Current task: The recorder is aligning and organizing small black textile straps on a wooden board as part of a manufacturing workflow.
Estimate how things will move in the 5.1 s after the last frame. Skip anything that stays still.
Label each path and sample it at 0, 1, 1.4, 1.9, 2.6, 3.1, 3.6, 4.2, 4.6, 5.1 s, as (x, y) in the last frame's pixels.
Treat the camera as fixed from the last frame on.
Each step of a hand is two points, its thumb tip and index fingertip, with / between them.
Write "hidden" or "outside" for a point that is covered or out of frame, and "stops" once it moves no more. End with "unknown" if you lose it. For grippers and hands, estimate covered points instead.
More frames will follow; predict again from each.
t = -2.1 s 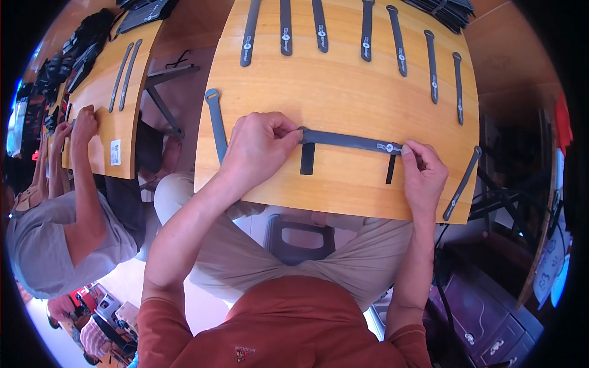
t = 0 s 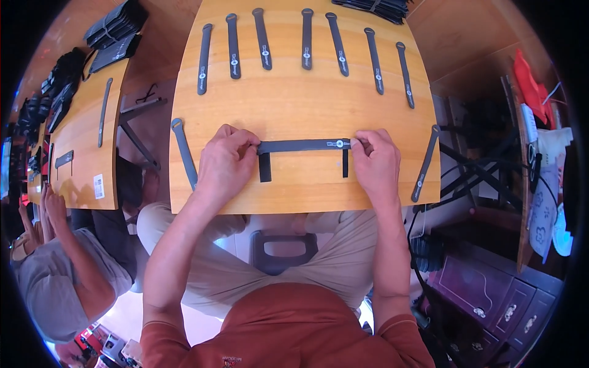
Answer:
dark gray strap with white logo: (186, 156) (186, 156) (186, 156) (186, 156) (218, 229) (302, 173) (310, 158) stops
left hand: (250, 149)/(251, 143) (260, 155)/(255, 138) (288, 183)/(271, 145) (156, 185)/(153, 164) (200, 218)/(217, 215) (257, 175)/(259, 169) (258, 158)/(261, 154) (253, 152)/(253, 152) stops
right hand: (357, 141)/(358, 136) (293, 173)/(300, 143) (320, 167)/(330, 138) (238, 225)/(229, 196) (270, 264)/(260, 262) (352, 181)/(353, 172) (358, 159)/(359, 149) (361, 153)/(362, 147) (363, 150)/(364, 147) (364, 148)/(366, 144)

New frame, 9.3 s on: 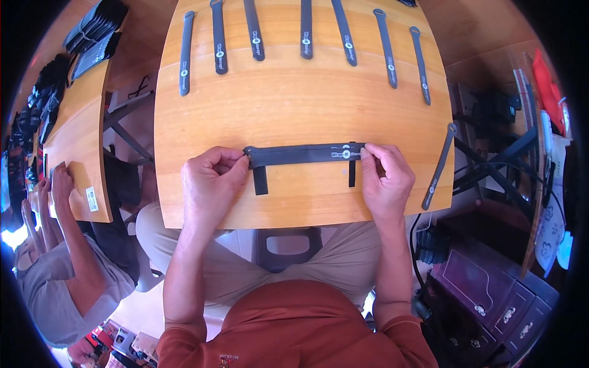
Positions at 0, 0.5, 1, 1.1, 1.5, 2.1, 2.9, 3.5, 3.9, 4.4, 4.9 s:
dark gray strap with white logo: (441, 167) (441, 167) (441, 167) (441, 167) (441, 167) (438, 159) (355, 277) (315, 225) (312, 178) (308, 158) (306, 158)
left hand: (243, 159)/(242, 159) (243, 157)/(240, 157) (241, 154)/(234, 152) (240, 155)/(235, 152) (276, 184)/(261, 142) (272, 181)/(252, 136) (340, 251)/(347, 235) (267, 217)/(271, 210) (250, 177)/(251, 169) (247, 163)/(248, 155) (244, 161)/(245, 158)
right hand: (365, 151)/(368, 147) (367, 152)/(367, 147) (343, 158)/(348, 144) (301, 177)/(309, 151) (302, 181)/(322, 145) (427, 163)/(435, 161) (370, 263)/(369, 262) (353, 219)/(350, 208) (361, 174)/(359, 165) (364, 154)/(364, 146) (368, 156)/(367, 147)

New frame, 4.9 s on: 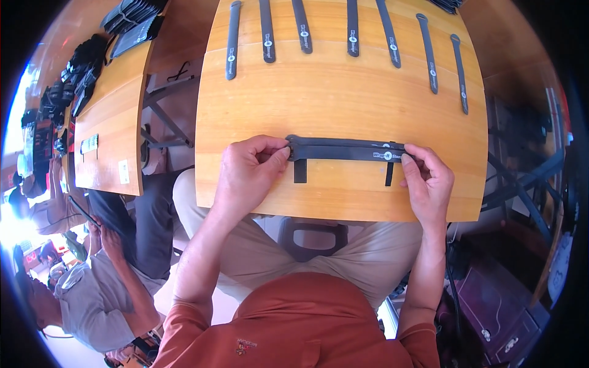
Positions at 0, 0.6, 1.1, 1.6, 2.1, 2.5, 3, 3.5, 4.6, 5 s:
dark gray strap with white logo: (346, 153) (345, 153) (343, 154) (344, 154) (344, 155) (344, 154) (345, 154) (347, 153) (361, 154) (363, 155)
right hand: (405, 158)/(405, 149) (402, 157)/(403, 149) (402, 159)/(402, 151) (403, 160)/(403, 151) (404, 159)/(404, 152) (401, 159)/(401, 151) (401, 160)/(401, 153) (397, 164)/(397, 159) (299, 161)/(309, 154) (309, 150)/(312, 151)

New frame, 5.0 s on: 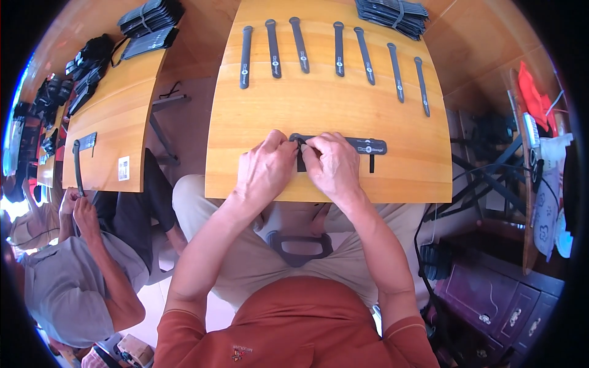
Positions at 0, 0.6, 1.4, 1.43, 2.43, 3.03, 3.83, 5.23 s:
dark gray strap with white logo: (352, 146) (365, 142) (423, 190) (406, 194) (345, 228) (340, 186) (341, 164) (337, 156)
left hand: (293, 152)/(292, 150) (293, 151)/(290, 147) (355, 205)/(360, 179) (364, 215)/(370, 187) (337, 224)/(337, 218) (306, 182)/(308, 171) (292, 164)/(296, 154) (287, 152)/(285, 152)
right hand: (308, 148)/(310, 149) (406, 146)/(404, 148) (422, 217)/(427, 216) (407, 222)/(413, 221) (345, 238)/(346, 223) (380, 193)/(380, 183) (389, 170)/(388, 164) (384, 157)/(385, 152)

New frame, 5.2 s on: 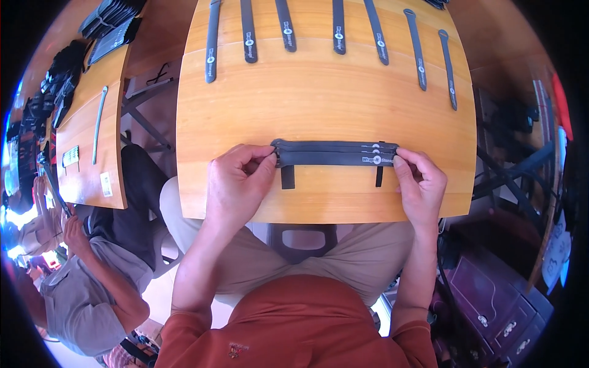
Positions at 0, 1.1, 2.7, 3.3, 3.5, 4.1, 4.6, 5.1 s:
dark gray strap with white logo: (338, 20) (338, 20) (338, 20) (338, 20) (338, 20) (337, 10) (301, 46) (321, 220)
left hand: (271, 157)/(270, 154) (268, 156)/(266, 154) (271, 154)/(267, 149) (301, 182)/(298, 149) (303, 193)/(293, 148) (290, 199)/(274, 156) (281, 177)/(287, 147) (252, 188)/(260, 184)
right hand: (396, 159)/(397, 152) (393, 158)/(395, 152) (394, 155)/(396, 149) (360, 163)/(370, 141) (355, 179)/(369, 149) (339, 52)/(348, 47) (369, 130)/(380, 112) (388, 204)/(391, 194)

